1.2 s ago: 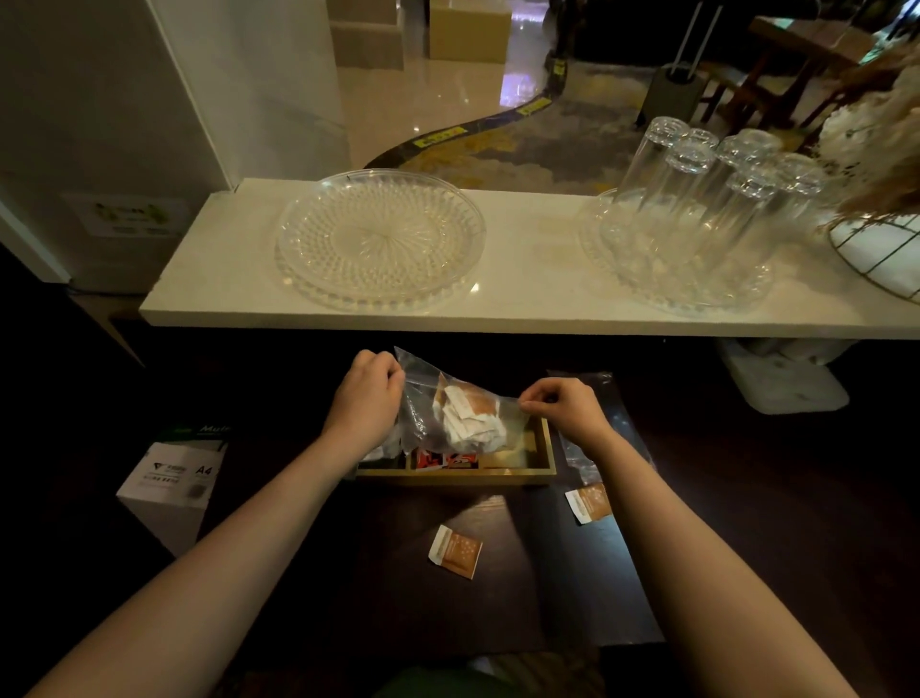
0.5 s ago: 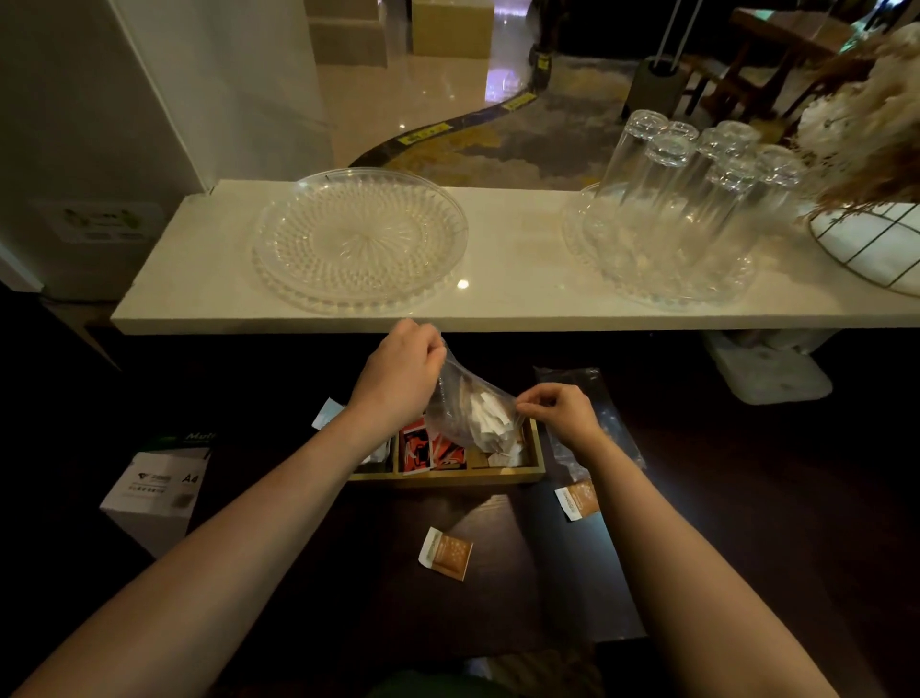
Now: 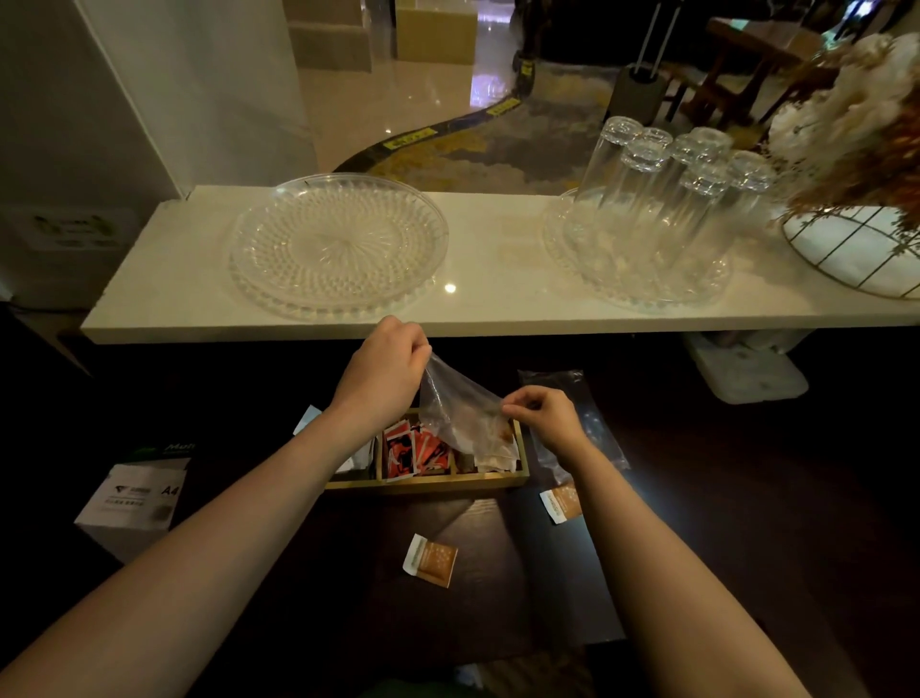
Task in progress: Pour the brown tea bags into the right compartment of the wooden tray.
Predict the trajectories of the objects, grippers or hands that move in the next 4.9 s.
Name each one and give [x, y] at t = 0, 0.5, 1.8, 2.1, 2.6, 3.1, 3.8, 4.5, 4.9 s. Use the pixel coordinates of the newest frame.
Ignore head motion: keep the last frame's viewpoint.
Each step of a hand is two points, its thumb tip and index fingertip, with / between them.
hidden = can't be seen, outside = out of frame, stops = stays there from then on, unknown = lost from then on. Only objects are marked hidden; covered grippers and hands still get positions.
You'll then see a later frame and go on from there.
clear plastic zip bag: [463, 412] [464, 400] [562, 421] stops
brown tea bag with white flap: [562, 502] [562, 502] [562, 502] [562, 502] [562, 502] [550, 497] [415, 548] [483, 416] hidden
brown tea bag with white flap: [430, 560] [430, 560] [430, 560] [430, 560] [430, 560] [430, 560] [417, 575] [484, 420] hidden
bunch of pale blue-white packets: [333, 442] [333, 442] [333, 442] [316, 436] [343, 424] [355, 439] [359, 436] [358, 434] [343, 433]
left hand: [424, 337]/[428, 361] [425, 334]/[428, 359] [309, 480]/[268, 444] [342, 476]/[285, 425] [367, 454]/[353, 428] [364, 468]/[359, 442] [373, 463]/[360, 434] [370, 454]/[353, 419] [412, 492]/[409, 437]
right hand: [502, 410]/[501, 407] [511, 403]/[507, 400] [608, 419]/[604, 406] [602, 408]/[607, 405] [610, 498]/[615, 490] [540, 504]/[574, 498] [432, 546]/[432, 521] [493, 409]/[492, 393] [472, 417]/[475, 402]

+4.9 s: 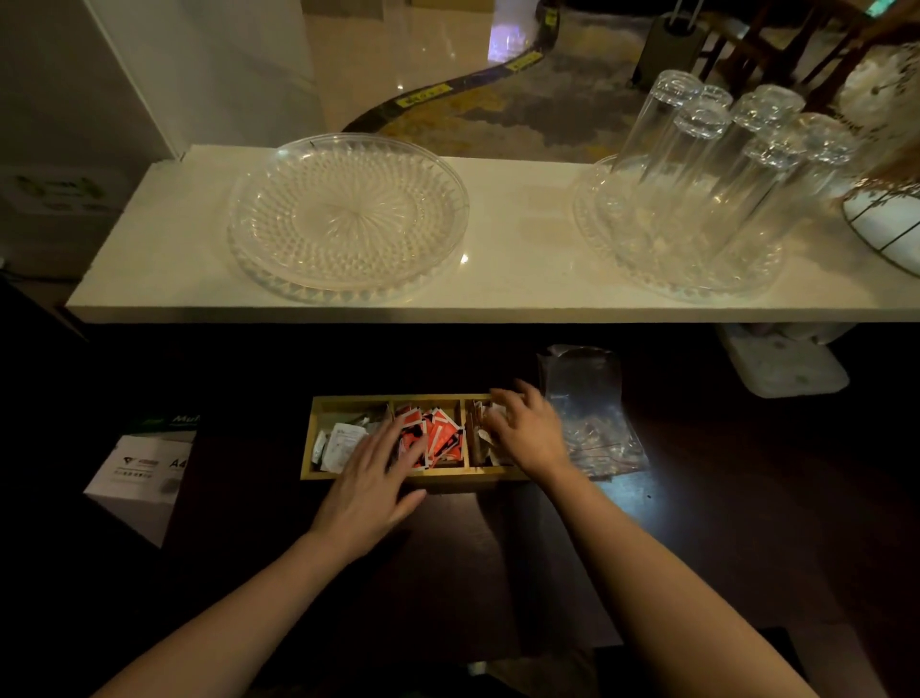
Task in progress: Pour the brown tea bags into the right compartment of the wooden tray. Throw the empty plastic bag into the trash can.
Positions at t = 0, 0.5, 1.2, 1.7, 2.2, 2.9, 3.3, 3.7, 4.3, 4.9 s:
clear plastic zip bag: [591, 412] [591, 412] [587, 402] [592, 394] [513, 375] [438, 492] [446, 562] [434, 513] [435, 492] [472, 519]
empty clear plastic bags: [591, 409] [591, 409] [587, 401] [592, 394] [513, 375] [438, 492] [446, 562] [434, 513] [435, 492] [472, 519]
left hand: [423, 487]/[421, 429] [441, 475]/[443, 422] [369, 479]/[356, 428] [368, 482]/[354, 428] [400, 420]/[410, 417] [415, 483]/[429, 451] [446, 519]/[448, 467] [417, 495]/[417, 460] [395, 481]/[403, 466] [440, 541]/[444, 514]
right hand: [488, 408]/[492, 391] [476, 429]/[480, 410] [570, 474]/[561, 421] [603, 442]/[590, 431] [518, 430]/[500, 408] [498, 425]/[487, 388] [436, 445]/[442, 437] [495, 397]/[481, 412] [467, 495]/[456, 468] [501, 473]/[494, 480]

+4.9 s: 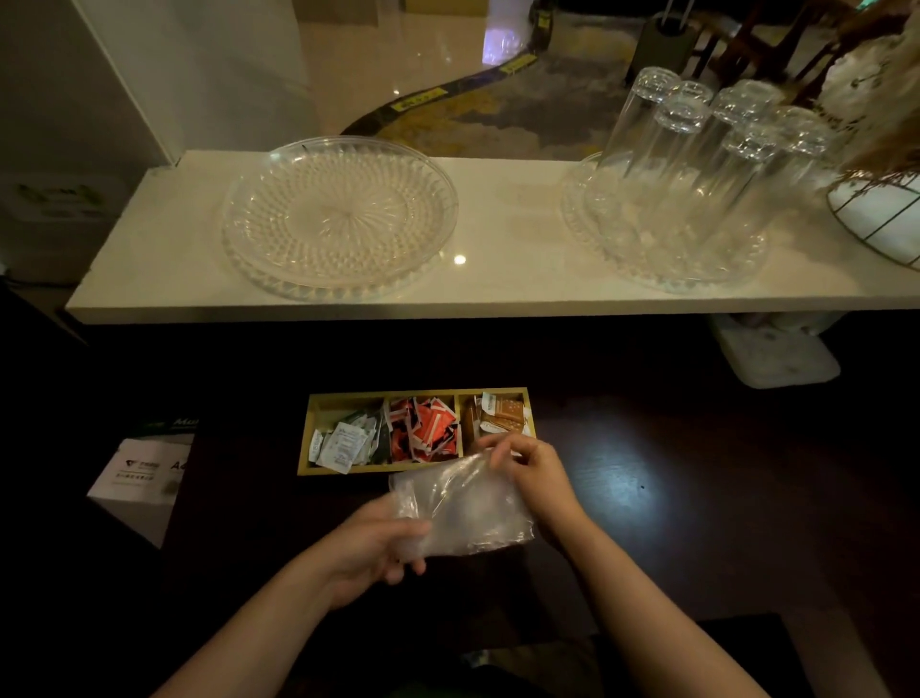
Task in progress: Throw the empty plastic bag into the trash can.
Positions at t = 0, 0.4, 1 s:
clear plastic zip bag: [463, 507] [452, 469] [557, 536]
empty clear plastic bags: [463, 507] [452, 469] [557, 536]
left hand: [433, 530]/[437, 504] [456, 511]/[444, 476] [521, 581]/[521, 545]
right hand: [493, 464]/[485, 470] [466, 514]/[458, 489] [532, 574]/[521, 553]

